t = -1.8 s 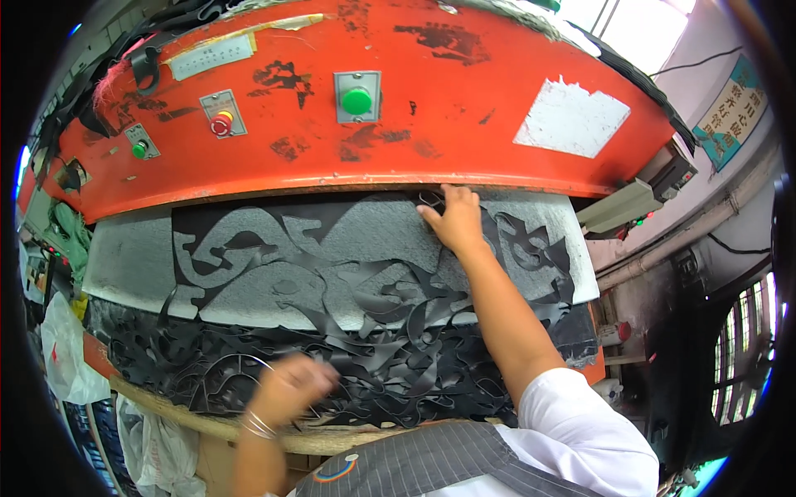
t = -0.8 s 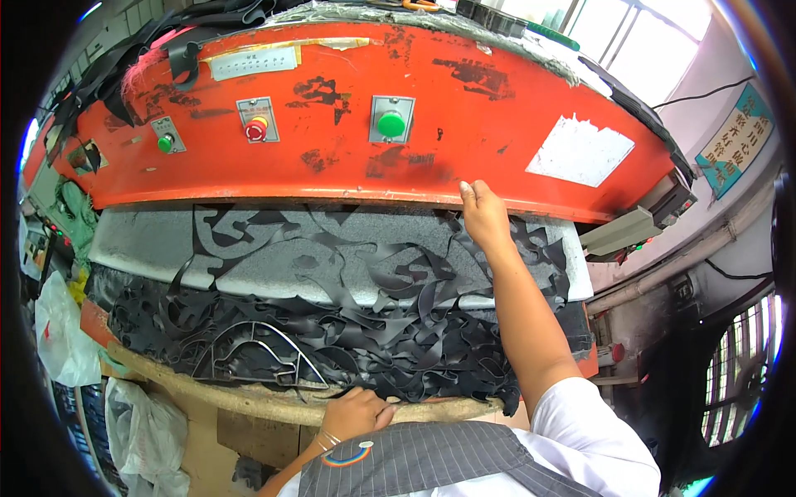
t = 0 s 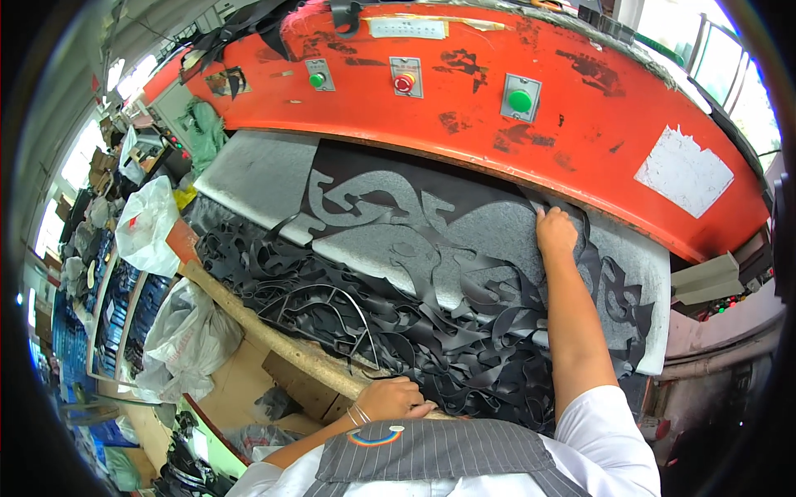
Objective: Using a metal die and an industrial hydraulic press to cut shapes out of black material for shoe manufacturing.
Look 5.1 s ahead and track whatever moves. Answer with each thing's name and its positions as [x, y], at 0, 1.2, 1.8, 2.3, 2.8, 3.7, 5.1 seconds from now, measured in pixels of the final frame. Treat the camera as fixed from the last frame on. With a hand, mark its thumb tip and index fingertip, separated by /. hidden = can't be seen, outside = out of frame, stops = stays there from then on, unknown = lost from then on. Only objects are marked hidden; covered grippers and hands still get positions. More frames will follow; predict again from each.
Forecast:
small metal cutting die: [542, 209] [384, 409] [403, 385] [419, 364] stops
black leather sheet: [429, 230] [429, 230] [429, 230] [429, 230] [427, 226] [416, 216] [431, 211]
left hand: [433, 406]/[413, 407] [339, 468]/[335, 462] outside [239, 303]/[241, 298] [315, 220]/[313, 210] [275, 237]/[268, 240] [324, 189]/[311, 193]
right hand: [540, 211]/[556, 216] [327, 428]/[345, 438] [395, 389]/[411, 377] [420, 312]/[441, 306] [553, 259]/[560, 252] [557, 390]/[559, 386] [563, 269]/[579, 276]

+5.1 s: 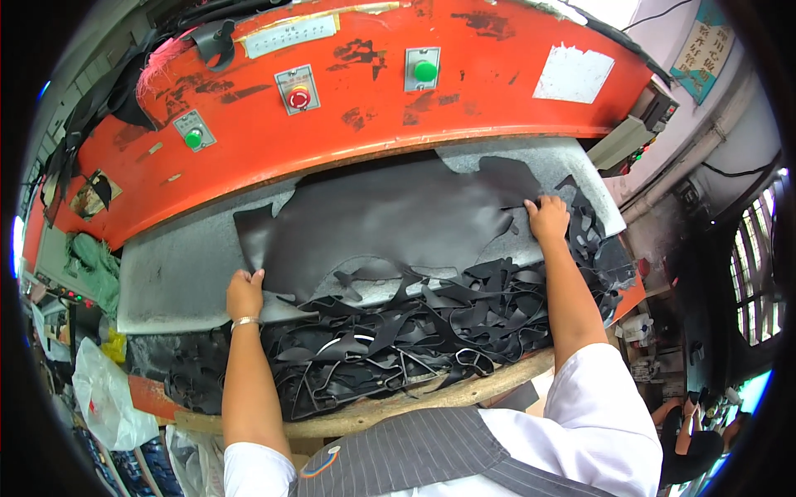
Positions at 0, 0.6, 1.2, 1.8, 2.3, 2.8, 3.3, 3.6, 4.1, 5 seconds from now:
large curved metal cutting die: [358, 374] [358, 374] [358, 374] [358, 374] [358, 374] [347, 379] [321, 381] [293, 360] [303, 251] [301, 260]
black leather sheet: [392, 224] [376, 225] [382, 220] [392, 225] [382, 224] [374, 237] [355, 236] stops
left hand: [258, 271]/[248, 284] [256, 272]/[248, 283] [255, 270]/[247, 282] [254, 270]/[247, 281] [255, 277]/[247, 286] [317, 311]/[311, 276] [310, 346]/[310, 311] [311, 349]/[312, 316] [311, 347]/[314, 323] [253, 269]/[235, 239]
right hand: [522, 200]/[535, 197] [481, 226]/[494, 203] [521, 212]/[535, 217] [571, 243]/[580, 243] [499, 185]/[521, 174] [327, 416]/[309, 411] [308, 420]/[301, 411] [326, 278]/[283, 258] [360, 219]/[354, 219] [342, 280]/[352, 247]

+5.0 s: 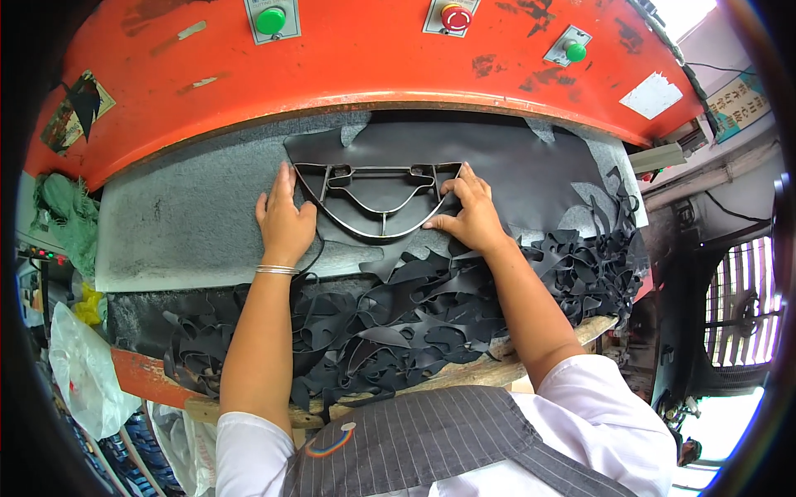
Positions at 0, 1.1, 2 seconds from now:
large curved metal cutting die: [379, 199] [389, 241] [389, 241]
left hand: [304, 206]/[282, 164] [264, 159]/[251, 192] [421, 432]/[406, 417]
right hand: [428, 228]/[445, 191] [688, 135]/[686, 135] [463, 412]/[458, 391]

